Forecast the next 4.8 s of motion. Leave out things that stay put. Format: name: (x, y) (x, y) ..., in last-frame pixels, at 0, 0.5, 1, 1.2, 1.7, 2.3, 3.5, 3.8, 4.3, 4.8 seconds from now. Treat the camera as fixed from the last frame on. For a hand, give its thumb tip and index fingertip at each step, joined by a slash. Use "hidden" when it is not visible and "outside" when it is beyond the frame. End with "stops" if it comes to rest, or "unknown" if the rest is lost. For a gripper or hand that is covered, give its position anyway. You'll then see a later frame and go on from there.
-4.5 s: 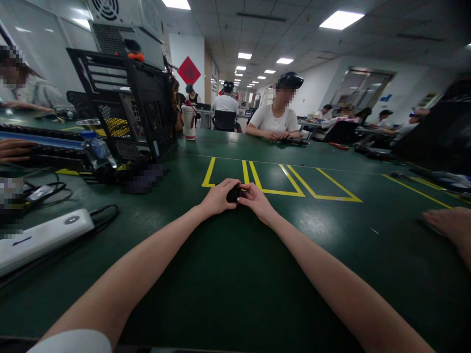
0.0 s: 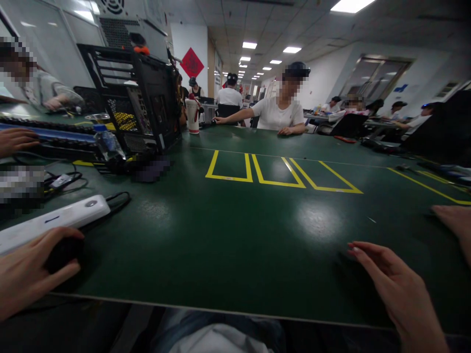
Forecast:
black computer mouse: hidden (201, 193) (239, 178) (237, 179) (241, 189) stops
right hand: (354, 251)/(353, 245) (255, 223)/(250, 219) (241, 174)/(241, 174) (242, 177)/(242, 175) (245, 191)/(245, 183) stops

